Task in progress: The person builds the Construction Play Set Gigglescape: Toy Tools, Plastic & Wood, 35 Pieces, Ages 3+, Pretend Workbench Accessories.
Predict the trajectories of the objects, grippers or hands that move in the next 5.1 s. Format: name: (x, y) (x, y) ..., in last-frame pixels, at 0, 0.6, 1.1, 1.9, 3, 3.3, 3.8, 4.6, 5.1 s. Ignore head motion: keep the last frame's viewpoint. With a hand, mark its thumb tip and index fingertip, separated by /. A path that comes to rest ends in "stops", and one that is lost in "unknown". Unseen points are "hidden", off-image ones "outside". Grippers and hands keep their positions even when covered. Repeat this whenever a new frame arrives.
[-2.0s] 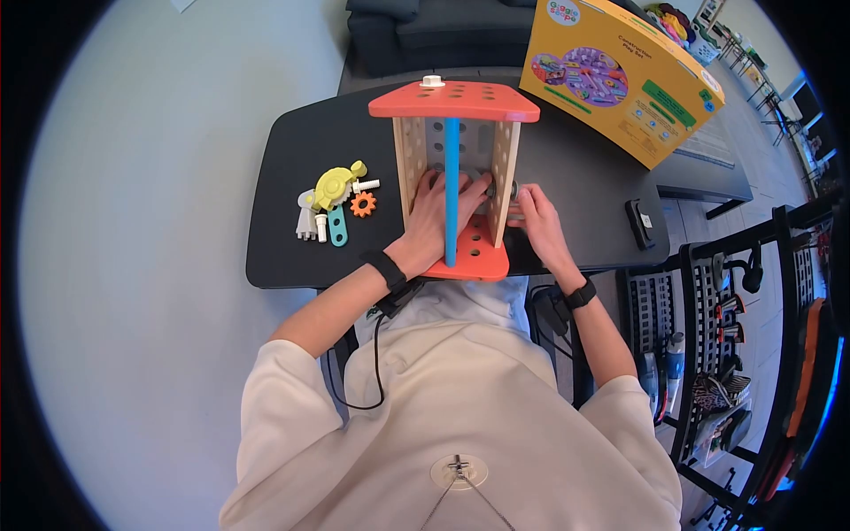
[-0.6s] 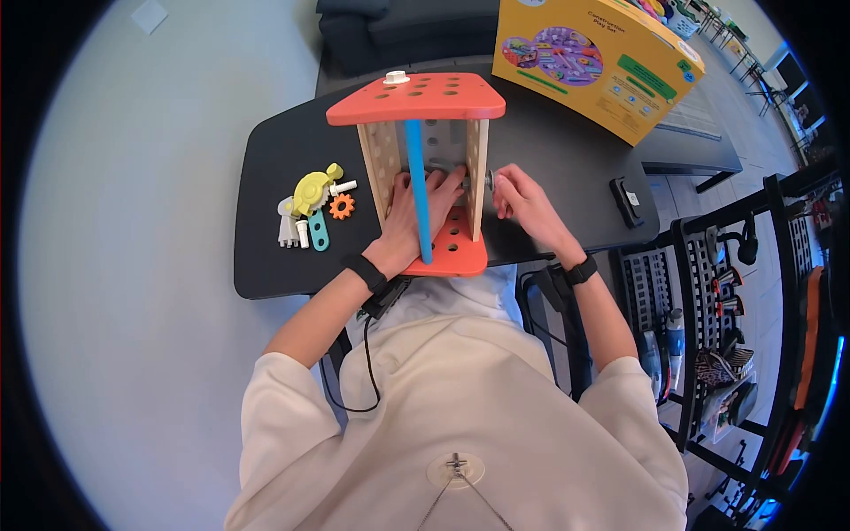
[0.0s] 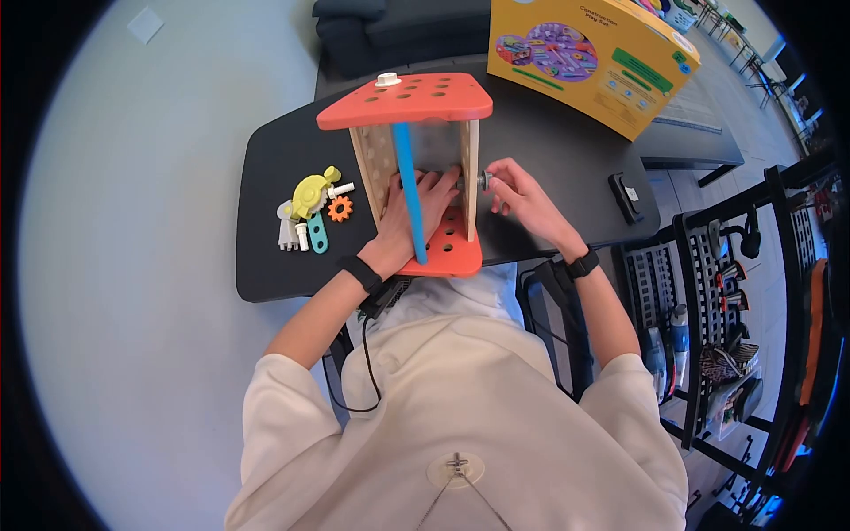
right hand: (494, 173)/(485, 176) (498, 173)/(493, 183) (487, 158)/(496, 185) (482, 164)/(482, 178) (484, 154)/(485, 170) (483, 155)/(487, 178) (480, 159)/(486, 179) stops

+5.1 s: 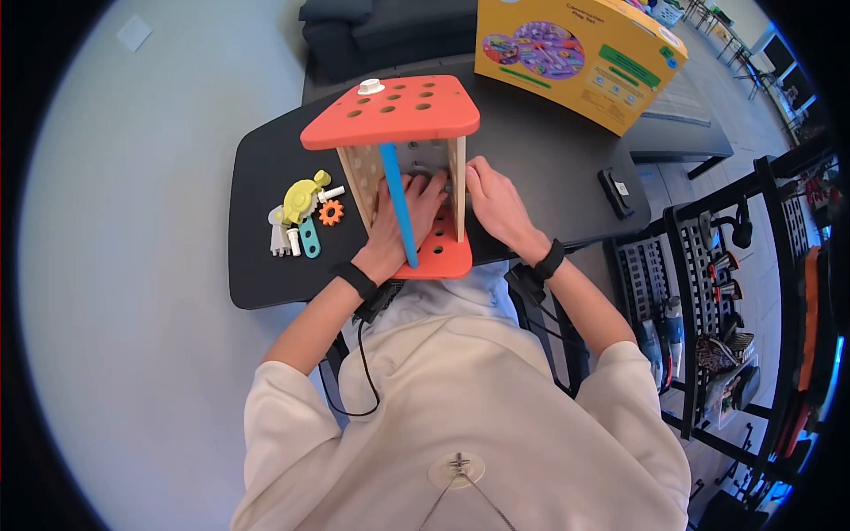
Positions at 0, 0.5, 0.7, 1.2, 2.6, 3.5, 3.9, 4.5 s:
right hand: (470, 161)/(469, 173) (469, 156)/(471, 177) (462, 159)/(469, 173) (466, 154)/(465, 178) (463, 162)/(471, 172) (458, 156)/(467, 177) (462, 153)/(460, 158) (437, 198)/(434, 138)

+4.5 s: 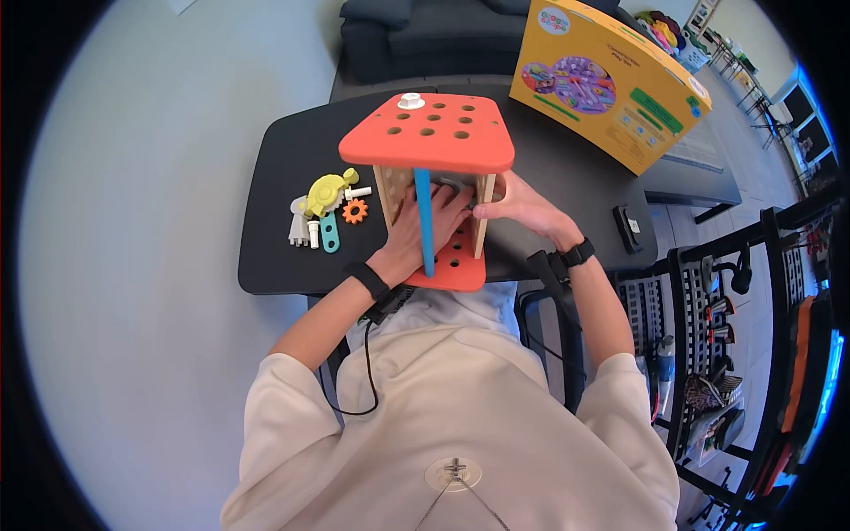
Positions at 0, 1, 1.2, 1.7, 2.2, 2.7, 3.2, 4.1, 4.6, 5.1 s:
white toy bolt: (313, 234) (313, 234) (313, 234) (313, 234) (313, 227) (326, 221) (366, 268) (422, 251) (423, 247) (414, 257)
orange toy gear: (355, 211) (355, 211) (355, 211) (355, 211) (355, 211) (355, 211) (355, 211) (355, 211) (350, 217) (370, 245)
left hand: (461, 210)/(466, 186) (354, 253)/(358, 243) (336, 250)/(336, 241) (334, 245)/(330, 231) (319, 237)/(305, 229) (321, 230)/(314, 228) (351, 263)/(353, 246) (355, 229)/(344, 213) (355, 223)/(331, 193) (380, 257)/(354, 224)
right hand: (471, 213)/(470, 155) (452, 223)/(435, 173) (448, 224)/(432, 185) (436, 221)/(420, 184) (432, 228)/(419, 184) (436, 224)/(429, 186) (366, 269)/(363, 251) (425, 256)/(414, 245) (426, 257)/(414, 243) (417, 272)/(405, 251)

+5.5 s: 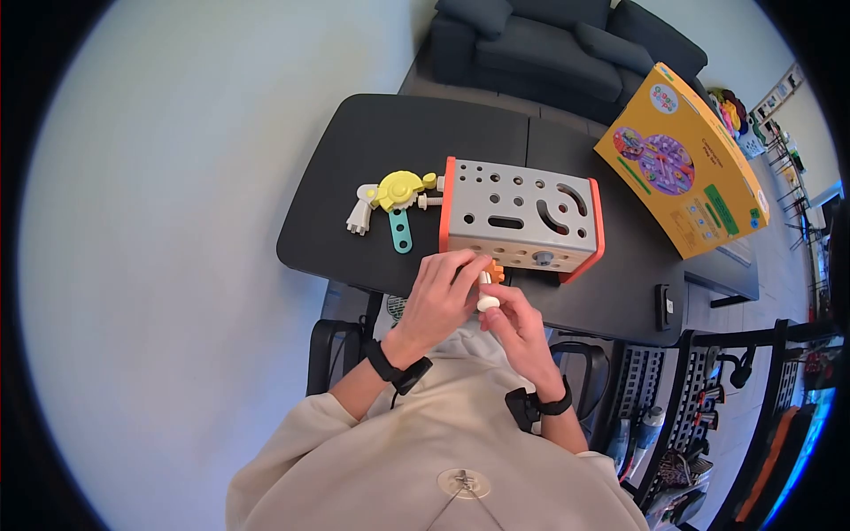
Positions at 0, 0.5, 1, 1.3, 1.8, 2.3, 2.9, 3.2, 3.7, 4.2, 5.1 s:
white toy bolt: (486, 293) (495, 271) (495, 269) (496, 268) (498, 264) (496, 261) (497, 261) stops
orange toy gear: (495, 271) (504, 271) (504, 268) (504, 265) (504, 260) (498, 252) stops
left hand: (473, 287)/(487, 254) (492, 280)/(496, 253) (491, 276)/(497, 249) (496, 275)/(496, 249) (495, 266)/(498, 246) (487, 269)/(488, 238) (488, 261)/(480, 242) (488, 259)/(479, 242) (491, 254)/(483, 235) (406, 235)/(407, 217) (423, 204)/(418, 190)
right hand: (487, 310)/(480, 285) (496, 293)/(514, 257) (497, 285)/(531, 228) (502, 281)/(537, 225) (506, 271)/(534, 222) (503, 267)/(528, 207) (502, 263)/(528, 207) (502, 261)/(528, 207) (503, 258)/(527, 207) (520, 252)/(534, 217) (564, 256)/(565, 237)

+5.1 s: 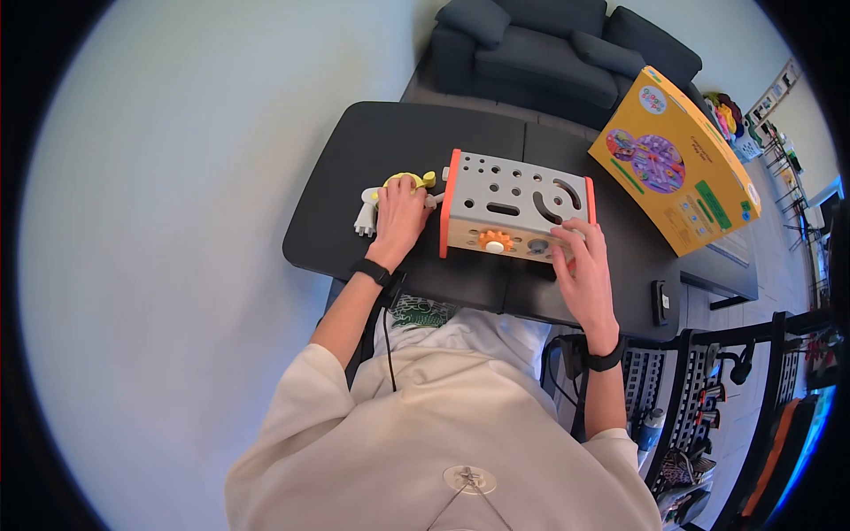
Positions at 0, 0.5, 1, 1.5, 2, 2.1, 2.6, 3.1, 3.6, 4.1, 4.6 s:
white toy bolt: (434, 199) (471, 154) (577, 204) (578, 213) (579, 222) (579, 223) (582, 224) (576, 223) (577, 220) (581, 211) hidden
left hand: (424, 204)/(419, 191) (454, 144)/(439, 163) (589, 181)/(549, 189) (600, 204)/(572, 205) (597, 203)/(571, 209) (597, 204)/(572, 209) (592, 206)/(563, 218) (586, 214)/(569, 201) (581, 206)/(581, 207) (595, 228)/(591, 177) (583, 232)/(588, 179)
right hand: (558, 248)/(558, 229) (592, 222)/(589, 202) (615, 188)/(606, 182) (610, 209)/(598, 191) (597, 213)/(593, 199) (598, 213)/(594, 198) (598, 213)/(602, 205) (590, 213)/(602, 213) (578, 201)/(600, 212) (595, 202)/(599, 204) (585, 210)/(592, 207)

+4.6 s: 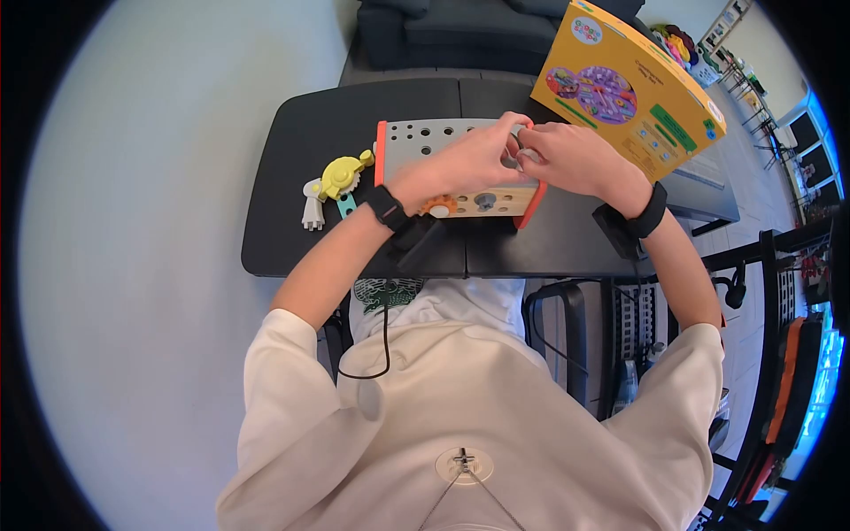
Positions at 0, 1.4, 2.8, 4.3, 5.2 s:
left hand: (528, 176)/(525, 120) (509, 168)/(510, 110) (522, 183)/(516, 105) (513, 173)/(507, 103) (499, 164)/(502, 100)

